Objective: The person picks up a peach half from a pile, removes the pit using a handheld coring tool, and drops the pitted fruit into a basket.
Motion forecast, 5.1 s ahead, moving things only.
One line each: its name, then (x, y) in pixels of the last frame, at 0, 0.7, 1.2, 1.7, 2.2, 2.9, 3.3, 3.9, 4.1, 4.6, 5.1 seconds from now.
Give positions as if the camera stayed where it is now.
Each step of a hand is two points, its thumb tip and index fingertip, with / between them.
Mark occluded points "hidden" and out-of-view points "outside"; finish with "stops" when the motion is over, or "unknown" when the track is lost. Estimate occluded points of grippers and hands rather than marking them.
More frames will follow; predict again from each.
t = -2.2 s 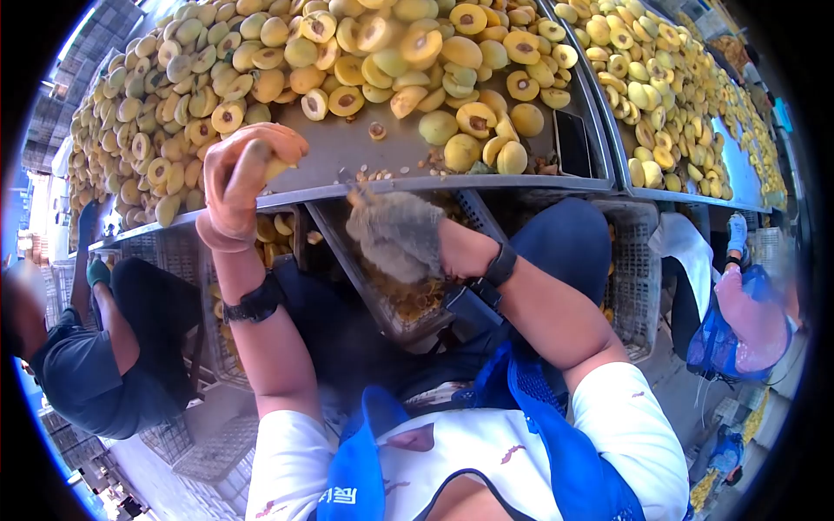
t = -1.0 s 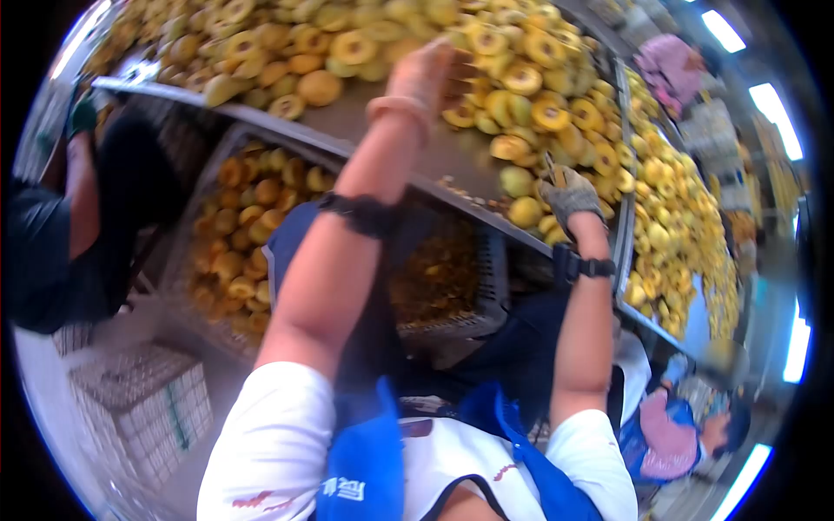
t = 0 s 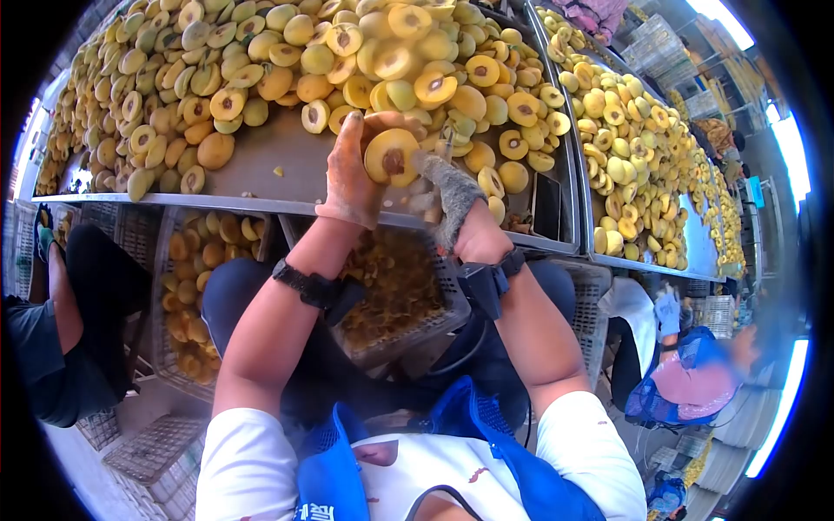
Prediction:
handheld coring tool: (440, 147) (374, 182) (364, 207) (365, 221) (383, 169) (396, 164) (397, 168) (390, 163) (379, 178) (362, 185) (360, 195)
large yellow peach half: (392, 158) (364, 156) (373, 173) (292, 132) (331, 146) (356, 153) (346, 153) (354, 163) (348, 169) (338, 166) (345, 163)
left hand: (396, 135)/(398, 124) (350, 109)/(373, 126) (367, 116)/(394, 156) (262, 92)/(285, 94) (292, 106)/(335, 113) (344, 114)/(370, 131) (342, 113)/(363, 126) (353, 126)/(368, 137) (346, 131)/(359, 141) (336, 129)/(357, 141) (345, 120)/(372, 130)
right hand: (425, 158)/(416, 163) (354, 210)/(367, 196) (359, 226)/(355, 219) (370, 228)/(380, 212) (374, 180)/(387, 174) (411, 168)/(404, 143) (405, 178)/(402, 151) (385, 171)/(393, 157) (367, 185)/(377, 174) (353, 195)/(360, 186) (372, 222)/(342, 223)

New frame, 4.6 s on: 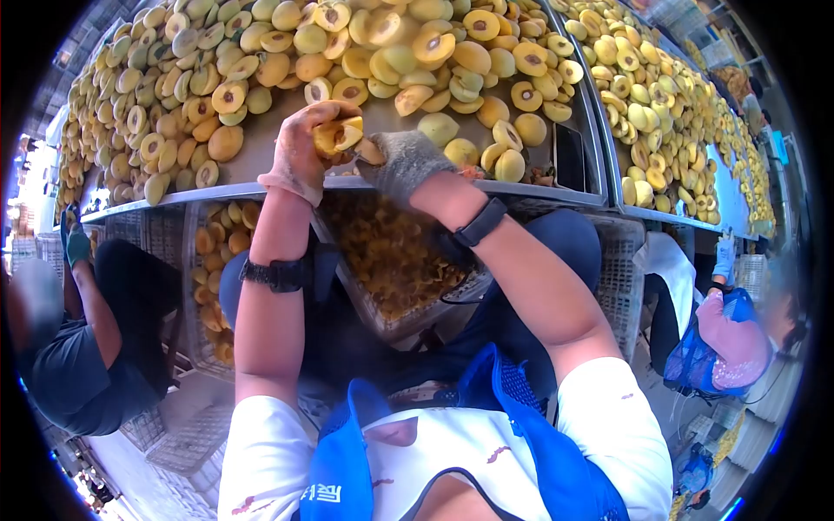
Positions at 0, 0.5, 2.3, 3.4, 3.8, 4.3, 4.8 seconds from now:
handheld coring tool: (367, 151) (362, 159) (395, 149) (349, 144) (351, 159) stops
small greenish peach half: hidden hidden (284, 126) (332, 132) (334, 144) stops
left hand: (330, 99)/(354, 108) (336, 89)/(366, 94) (286, 141)/(298, 117) (307, 95)/(347, 101) (308, 96)/(357, 117) (321, 87)/(351, 123) (328, 93)/(343, 131)
right hand: (359, 162)/(366, 152) (377, 186)/(348, 190) (390, 160)/(398, 150) (346, 144)/(355, 155) (341, 167)/(352, 165) (343, 173)/(330, 168) (353, 175)/(335, 192)

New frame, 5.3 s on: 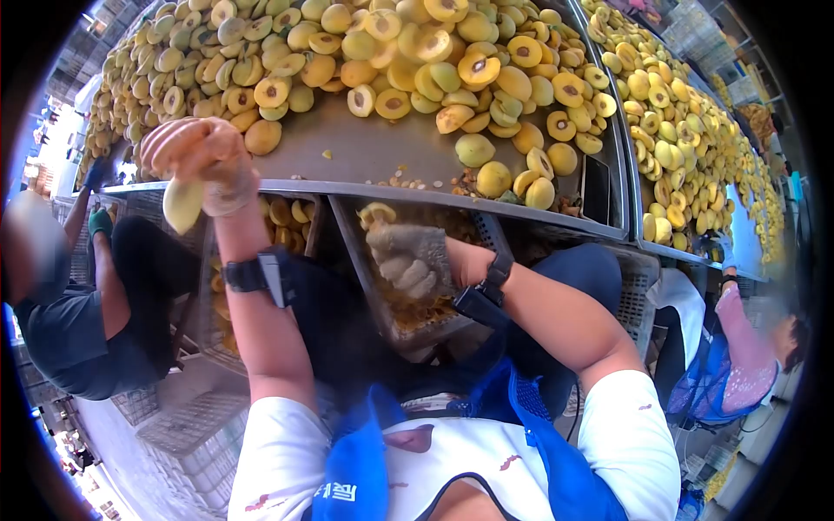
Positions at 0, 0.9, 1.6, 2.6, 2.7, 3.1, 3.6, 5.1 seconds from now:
handheld coring tool: (378, 221) (397, 180) (406, 193) (391, 215) (389, 218) (397, 213) (423, 172) (407, 155)
large orange peach half: (262, 137) (355, 142) (394, 174) (360, 143) (253, 174) hidden hidden hidden
pale yellow peach half: hidden (316, 115) (316, 115) (316, 115) (316, 115) (316, 115) (346, 107) (402, 129)
left hand: (164, 131)/(157, 151) (338, 106)/(368, 121) (389, 130)/(408, 151) (349, 118)/(373, 116) (319, 126)/(330, 121) (281, 92)/(281, 93) (351, 119)/(341, 104) (372, 115)/(400, 107)
right hand: (381, 231)/(389, 247) (394, 190)/(401, 179) (405, 212)/(396, 213) (396, 230)/(395, 243) (397, 233)/(386, 244) (386, 221)/(403, 232) (411, 181)/(412, 196) (393, 168)/(401, 160)

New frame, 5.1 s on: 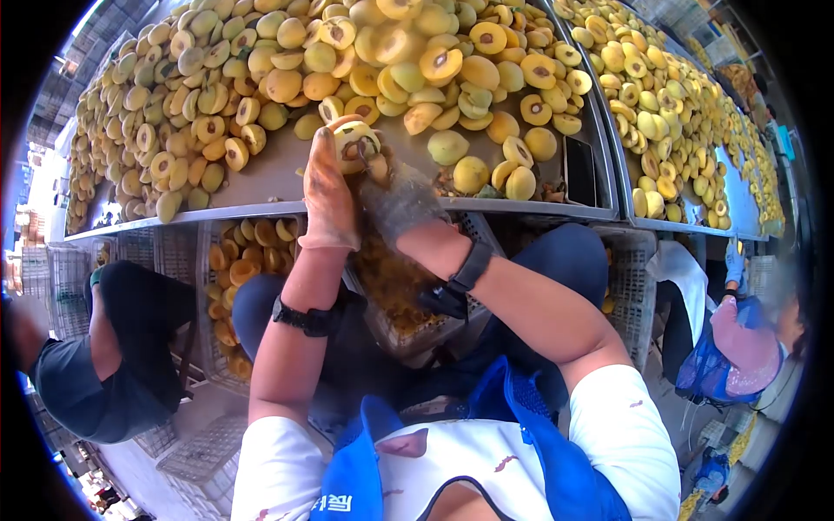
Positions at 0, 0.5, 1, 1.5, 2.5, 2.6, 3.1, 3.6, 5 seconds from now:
handheld coring tool: (374, 164) (369, 172) (371, 186) (354, 222) (340, 214) (347, 206) (374, 175) (352, 200) (375, 163)
pale yellow peach half: (356, 143) (365, 147) (368, 173) (332, 172) hidden hidden hidden hidden hidden
yellow peach half: (253, 138) (253, 138) (253, 138) (253, 138) (260, 153) (284, 159) (357, 157) (356, 173) hidden
left hand: (329, 131)/(358, 117) (331, 125)/(364, 120) (359, 135)/(381, 148) (293, 121)/(317, 139) (255, 155)/(240, 137) (276, 155)/(265, 141) (349, 129)/(361, 125) (317, 129)/(353, 155) (342, 140)/(340, 120)
right hand: (361, 180)/(369, 170) (353, 190)/(355, 182) (367, 208)/(367, 210) (358, 242)/(359, 258) (342, 240)/(358, 246) (339, 225)/(350, 231) (358, 193)/(366, 179) (362, 222)/(364, 234) (364, 185)/(366, 193)

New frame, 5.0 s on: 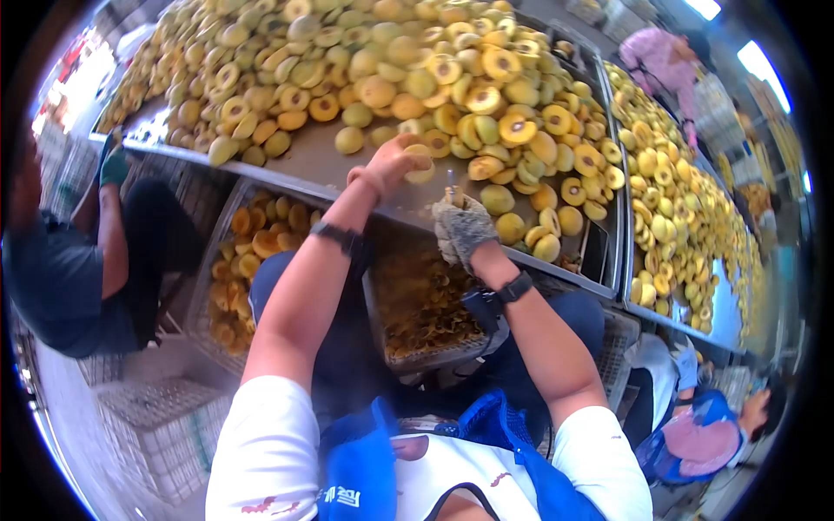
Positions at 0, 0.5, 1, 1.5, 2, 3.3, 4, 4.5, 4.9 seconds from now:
handheld coring tool: (453, 190) (452, 197) (435, 201) (430, 216) (444, 200) (429, 248) (437, 214) (434, 208) (437, 220)
greenish-yellow peach half: (418, 164) (450, 182) (445, 177) (439, 197) (452, 183) hidden hidden hidden hidden
greenish-yellow peach half: (349, 139) (349, 139) (349, 139) (349, 139) (349, 139) (397, 152) (448, 195) (453, 194) (428, 178)
left hand: (423, 160)/(423, 144) (438, 136)/(463, 155) (439, 141)/(454, 163) (454, 162)/(447, 189) (448, 136)/(464, 173) (402, 135)/(404, 134) (472, 192)/(460, 182) (453, 167)/(461, 179) (431, 149)/(437, 158)
right hand: (438, 204)/(437, 212) (435, 209)/(443, 200) (418, 222)/(419, 214) (422, 240)/(419, 238) (443, 218)/(430, 228) (422, 246)/(422, 258) (415, 232)/(414, 235) (418, 238)/(414, 233) (431, 224)/(435, 221)

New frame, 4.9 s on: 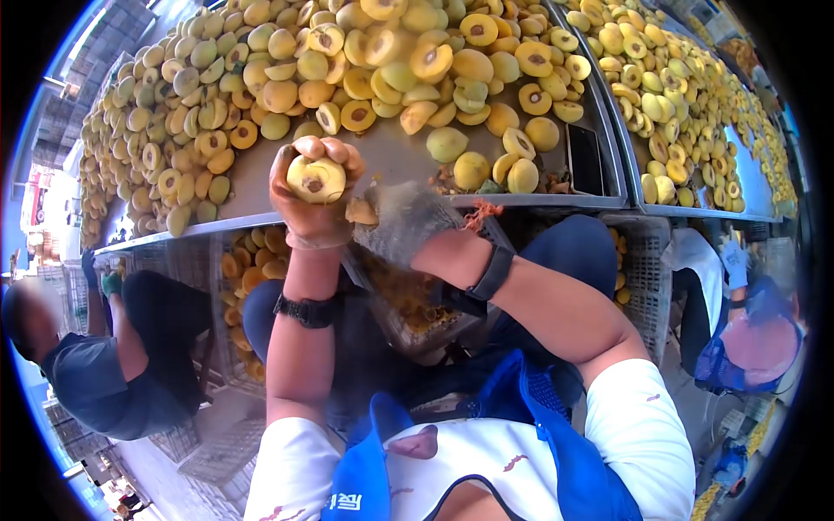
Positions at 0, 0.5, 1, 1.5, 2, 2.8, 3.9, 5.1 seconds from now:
handheld coring tool: (362, 208) (377, 175) (390, 181) (377, 170) (355, 189) (351, 199) (391, 239) (383, 178)
greenish-yellow peach half: (315, 178) (338, 191) (363, 192) (332, 181) (339, 180) (340, 181) (202, 270) hidden
small yellow-green peach half: (309, 130) (309, 130) (309, 130) (309, 130) (309, 130) (309, 130) (309, 130) (328, 162)
left hand: (300, 149)/(317, 152) (331, 160)/(364, 161) (354, 162)/(388, 167) (309, 148)/(345, 146) (361, 164)/(341, 155) (356, 153)/(356, 161) (205, 130)/(214, 128) (314, 148)/(331, 147)
right hand: (355, 216)/(363, 208) (361, 171)/(348, 203) (386, 161)/(372, 185) (367, 205)/(361, 209) (359, 227)/(348, 218) (358, 230)/(342, 242) (369, 245)/(377, 257) (367, 189)/(371, 199)

